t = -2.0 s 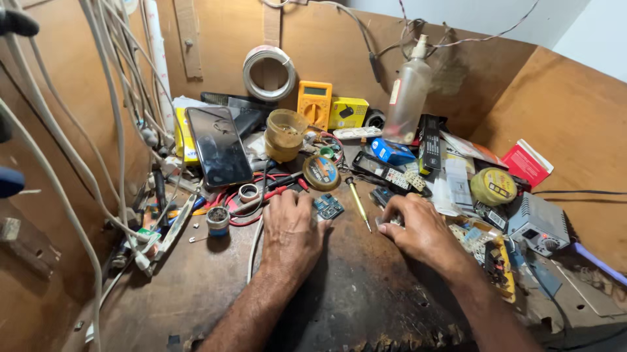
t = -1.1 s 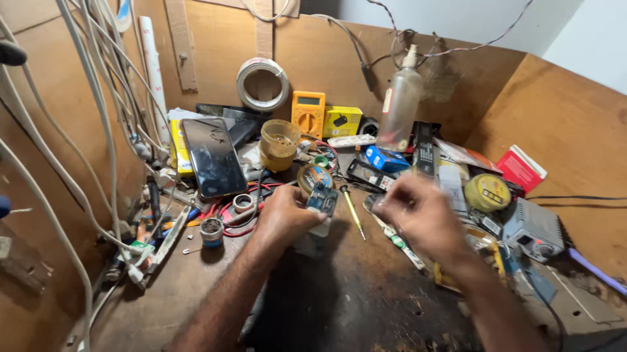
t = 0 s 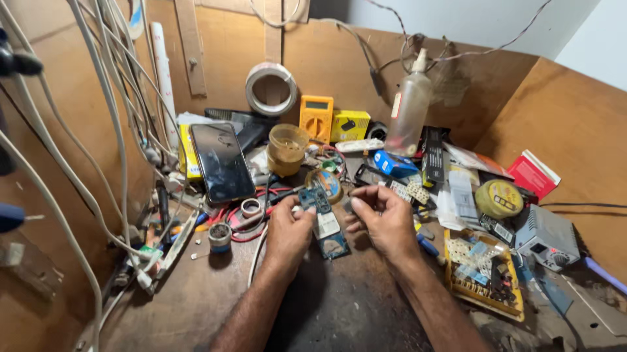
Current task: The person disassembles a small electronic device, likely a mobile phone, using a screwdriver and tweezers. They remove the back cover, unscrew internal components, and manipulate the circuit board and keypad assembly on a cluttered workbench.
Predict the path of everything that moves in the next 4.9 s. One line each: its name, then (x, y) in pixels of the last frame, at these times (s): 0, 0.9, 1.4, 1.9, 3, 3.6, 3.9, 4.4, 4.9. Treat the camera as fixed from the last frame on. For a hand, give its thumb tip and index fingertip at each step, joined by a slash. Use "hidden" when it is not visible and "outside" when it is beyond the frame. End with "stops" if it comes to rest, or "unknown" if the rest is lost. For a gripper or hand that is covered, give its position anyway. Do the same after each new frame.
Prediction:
blue phone circuit board: (324, 223) (324, 223) (325, 226) (321, 226) (329, 228) (320, 227) (317, 228) (321, 229) (338, 233)
small grey phone speaker: (349, 205) (343, 205) (333, 218) hidden hidden hidden hidden hidden (330, 218)
left hand: (314, 210)/(312, 205) (314, 213)/(298, 198) (305, 204)/(307, 199) (305, 205)/(308, 199) (306, 207)/(307, 200) (305, 211)/(315, 203) (307, 211)/(317, 202) (308, 212)/(317, 205) (315, 213)/(322, 204)
right hand: (354, 201)/(353, 197) (343, 209)/(340, 196) (335, 226)/(334, 211) (322, 214)/(328, 203) (334, 212)/(339, 198) (319, 244)/(320, 212) (320, 244)/(317, 213) (321, 244)/(321, 211) (349, 227)/(351, 205)

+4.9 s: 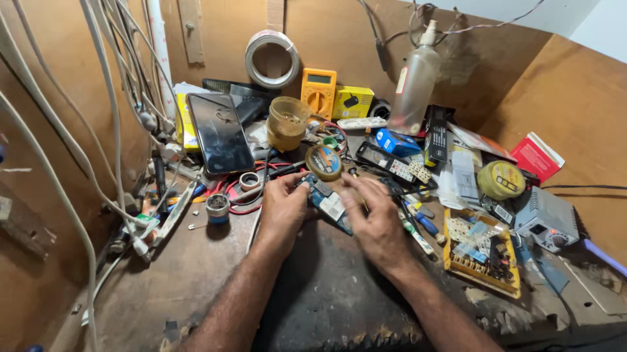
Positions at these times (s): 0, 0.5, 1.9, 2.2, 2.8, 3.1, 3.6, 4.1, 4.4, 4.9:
blue phone circuit board: (330, 203) (328, 203) (315, 200) (310, 197) (309, 199) (311, 202) (310, 200) (313, 206) stops
left hand: (309, 182)/(316, 175) (318, 184)/(312, 174) (305, 185)/(312, 174) (301, 185)/(309, 175) (299, 187)/(309, 176) (299, 188)/(310, 179) (302, 191)/(314, 182) (297, 188)/(304, 179) stops
right hand: (339, 196)/(344, 175) (332, 188)/(331, 188) (314, 191)/(316, 184) (312, 194)/(311, 183) (303, 212)/(306, 187) (303, 213)/(310, 182) (309, 212)/(310, 186) (311, 197)/(320, 189) (310, 198)/(319, 190) (307, 199)/(312, 187)

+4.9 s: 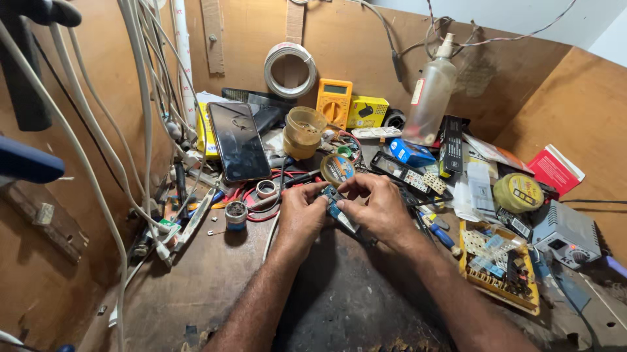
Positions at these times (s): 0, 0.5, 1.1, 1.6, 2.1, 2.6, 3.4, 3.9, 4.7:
blue phone circuit board: (343, 216) (348, 218) (348, 217) (345, 219) (346, 221) (345, 222) (343, 223) (339, 225) (338, 229)
small grey phone speaker: hidden (339, 203) (340, 201) (340, 205) (340, 206) (339, 208) hidden hidden (332, 212)
right hand: (340, 206)/(343, 193) (338, 208)/(340, 196) (342, 194)/(341, 196) (336, 194)/(337, 199) (339, 196)/(339, 200) (338, 199)/(337, 199) (334, 206)/(331, 202) stops

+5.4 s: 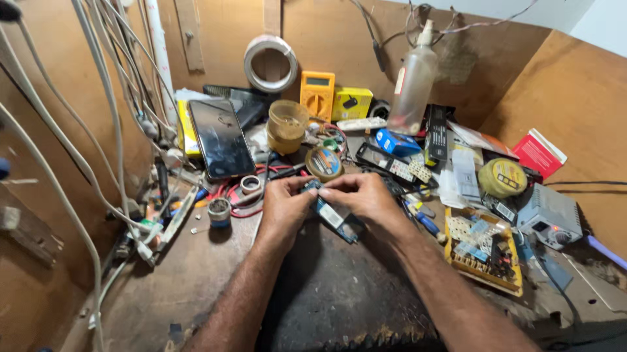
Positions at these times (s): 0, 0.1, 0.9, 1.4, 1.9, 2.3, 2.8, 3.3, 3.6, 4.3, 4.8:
blue phone circuit board: (329, 212) (329, 212) (332, 208) (328, 209) (332, 201) (339, 191) (332, 197) (333, 201) stops
small grey phone speaker: hidden hidden (326, 192) (323, 193) (328, 185) (330, 183) (332, 179) (331, 182) (332, 183) (334, 184) (332, 281)
left hand: (315, 189)/(318, 178) (315, 189)/(319, 180) (314, 187)/(320, 177) (317, 186)/(315, 179) (317, 181)/(318, 167) (321, 182)/(323, 163) (323, 179)/(328, 170) (323, 184)/(323, 168) stops
right hand: (324, 194)/(323, 191) (322, 193)/(322, 191) (334, 193)/(329, 190) (330, 197)/(330, 196) (333, 197)/(337, 192) (338, 196)/(344, 186) (334, 194)/(336, 184) (341, 173)/(334, 170) (341, 172)/(334, 172) (344, 171)/(338, 173) (349, 173)/(344, 177)

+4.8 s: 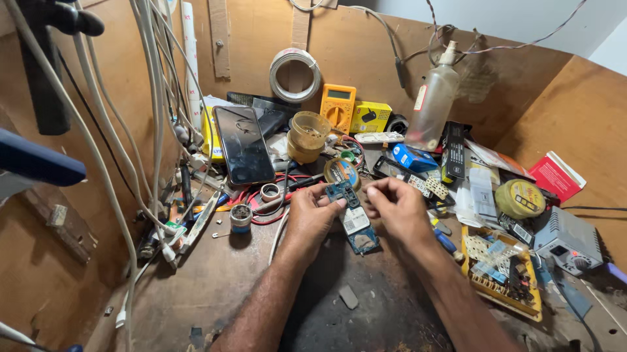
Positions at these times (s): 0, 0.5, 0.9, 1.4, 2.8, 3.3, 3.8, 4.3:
blue phone circuit board: (354, 217) (350, 215) (348, 211) (343, 212) (343, 213) (343, 214) (338, 205) (341, 212)
small grey phone speaker: (348, 297) (344, 297) (369, 189) (345, 197) hidden hidden hidden hidden
left hand: (345, 201)/(345, 185) (341, 201)/(342, 188) (336, 198)/(331, 186) (334, 196)/(322, 180) (330, 187)/(332, 179) stops
right hand: (370, 190)/(364, 193) (337, 305)/(350, 288) (369, 184)/(364, 172) (349, 206)/(344, 195) (343, 197)/(345, 188) (342, 200)/(342, 190) (339, 209)/(336, 193) (344, 204)/(351, 182)

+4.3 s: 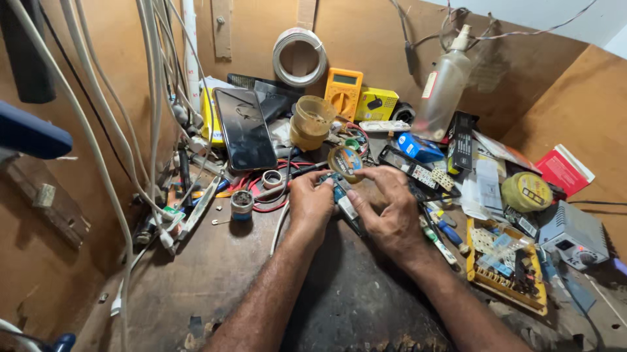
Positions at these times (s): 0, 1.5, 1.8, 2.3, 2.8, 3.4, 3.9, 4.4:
small grey phone speaker: hidden hidden hidden hidden (348, 193) (348, 195) (344, 180) hidden
left hand: (330, 178)/(334, 174) (340, 186)/(337, 181) (341, 186)/(336, 179) (342, 191)/(340, 183) (341, 189)/(339, 183) (344, 188)/(342, 182) (336, 176)/(331, 165) (333, 165)/(360, 191)
right hand: (349, 194)/(357, 172) (349, 227)/(353, 198) (350, 223)/(357, 192) (349, 228)/(351, 187) (371, 193)/(367, 188) (351, 184)/(350, 190) (348, 200)/(348, 197) (366, 206)/(369, 190)

